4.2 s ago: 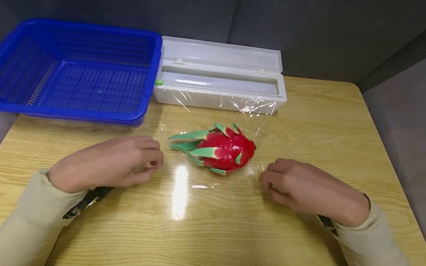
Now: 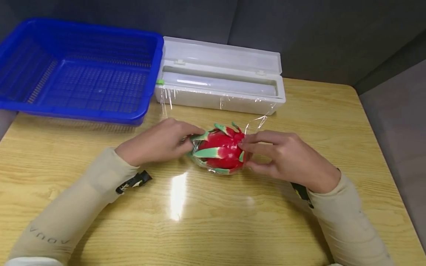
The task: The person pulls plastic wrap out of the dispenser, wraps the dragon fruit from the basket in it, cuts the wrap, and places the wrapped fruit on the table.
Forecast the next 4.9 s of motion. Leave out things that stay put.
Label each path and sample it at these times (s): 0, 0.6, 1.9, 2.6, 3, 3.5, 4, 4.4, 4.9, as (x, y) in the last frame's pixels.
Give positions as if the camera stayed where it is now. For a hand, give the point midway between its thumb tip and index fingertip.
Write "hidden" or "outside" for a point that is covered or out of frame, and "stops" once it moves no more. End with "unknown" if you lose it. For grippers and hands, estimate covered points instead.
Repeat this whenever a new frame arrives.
red dragon fruit with green leaves: (220, 149) (220, 149) (220, 145) (221, 144) (220, 140) (218, 137) (217, 135) (217, 136) (217, 139)
sheet of clear plastic wrap: (220, 137) (219, 136) (219, 134) (220, 132) (219, 130) stops
left hand: (204, 138) (214, 149) (206, 145) (203, 147) (204, 139) (200, 137) (200, 142) (196, 147) (193, 151)
right hand: (250, 157) (244, 158) (240, 149) (241, 144) (242, 144) (241, 142) (241, 137) (239, 138) (243, 139)

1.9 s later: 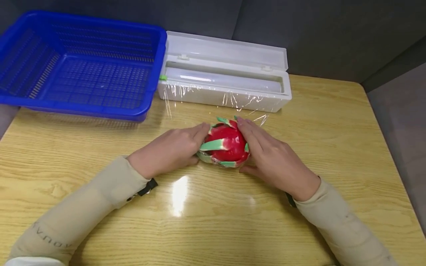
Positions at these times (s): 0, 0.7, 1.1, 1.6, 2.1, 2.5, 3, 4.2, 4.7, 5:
red dragon fruit with green leaves: (224, 143) (225, 142) (224, 138) (222, 135) (221, 133) (221, 134) (221, 137) (221, 134) (221, 137) (220, 139)
left hand: (210, 142) (207, 144) (208, 136) (204, 135) (203, 139) (200, 145) (196, 149) (208, 133) (208, 135) (207, 136)
right hand: (244, 147) (245, 142) (246, 143) (246, 140) (246, 135) (244, 136) (248, 137) (244, 137) stops

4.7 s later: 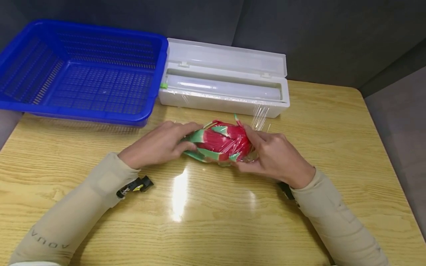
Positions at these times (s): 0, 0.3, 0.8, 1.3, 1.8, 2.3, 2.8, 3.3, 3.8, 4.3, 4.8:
red dragon fruit with green leaves: (220, 142) (219, 144) (219, 148) (220, 151) (217, 154) (217, 149) (218, 147) (217, 145) stops
left hand: (207, 140) (206, 141) (205, 145) (205, 151) (205, 145) (205, 141) (209, 145) (210, 145) (208, 144) stops
right hand: (243, 144) (241, 145) (241, 148) (241, 149) (241, 152) (243, 147) (243, 148) (241, 145) (238, 141) (241, 140) (243, 142)

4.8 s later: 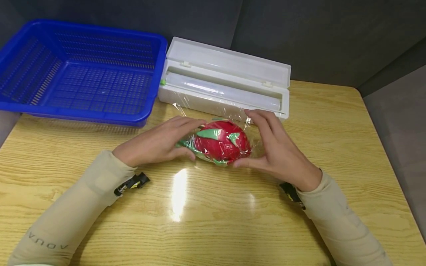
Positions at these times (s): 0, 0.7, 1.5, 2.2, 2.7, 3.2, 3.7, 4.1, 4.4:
right hand: (243, 141) (239, 141) (238, 141) (238, 143) (240, 143) (253, 142) (272, 141) (276, 141) (277, 138)

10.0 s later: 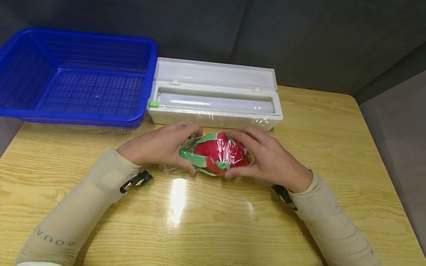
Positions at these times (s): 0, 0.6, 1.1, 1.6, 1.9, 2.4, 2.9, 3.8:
left hand: (207, 157) (198, 140) (188, 132) (182, 132) (180, 133) (175, 135) (172, 137) (168, 115)

